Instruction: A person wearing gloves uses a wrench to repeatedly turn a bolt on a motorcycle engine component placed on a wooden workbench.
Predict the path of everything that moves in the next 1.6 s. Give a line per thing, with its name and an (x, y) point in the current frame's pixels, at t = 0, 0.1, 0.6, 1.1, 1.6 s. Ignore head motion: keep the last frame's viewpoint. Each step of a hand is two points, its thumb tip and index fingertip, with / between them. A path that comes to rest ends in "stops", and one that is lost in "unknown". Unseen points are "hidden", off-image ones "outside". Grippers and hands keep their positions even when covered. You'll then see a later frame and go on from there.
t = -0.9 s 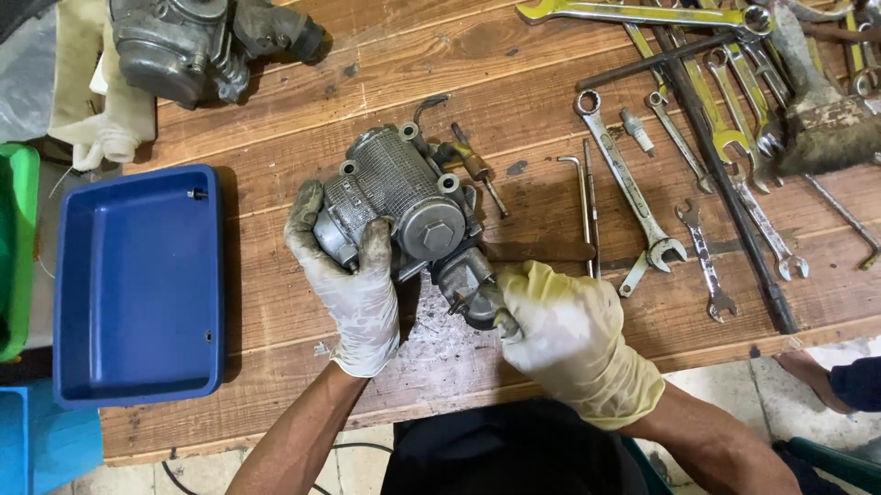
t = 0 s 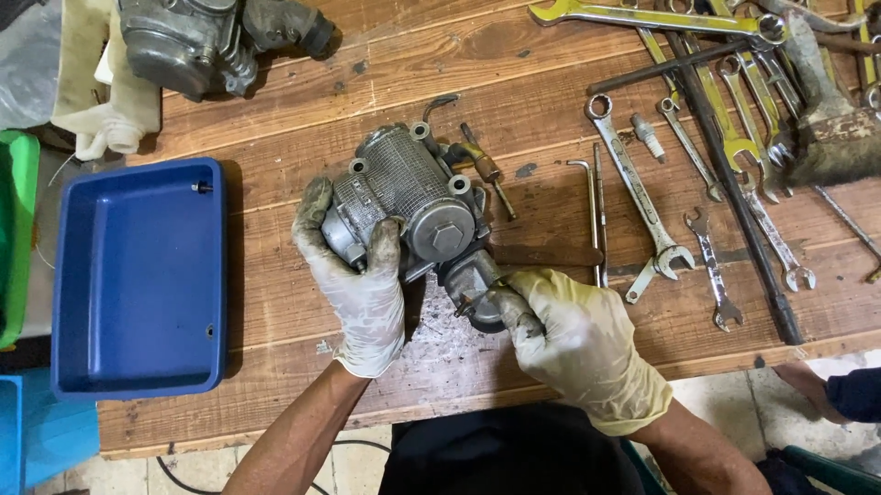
right hand: (509, 298)/(514, 279) (520, 304)/(515, 284) (510, 309)/(512, 281) (507, 325)/(514, 291) (523, 317)/(516, 288)

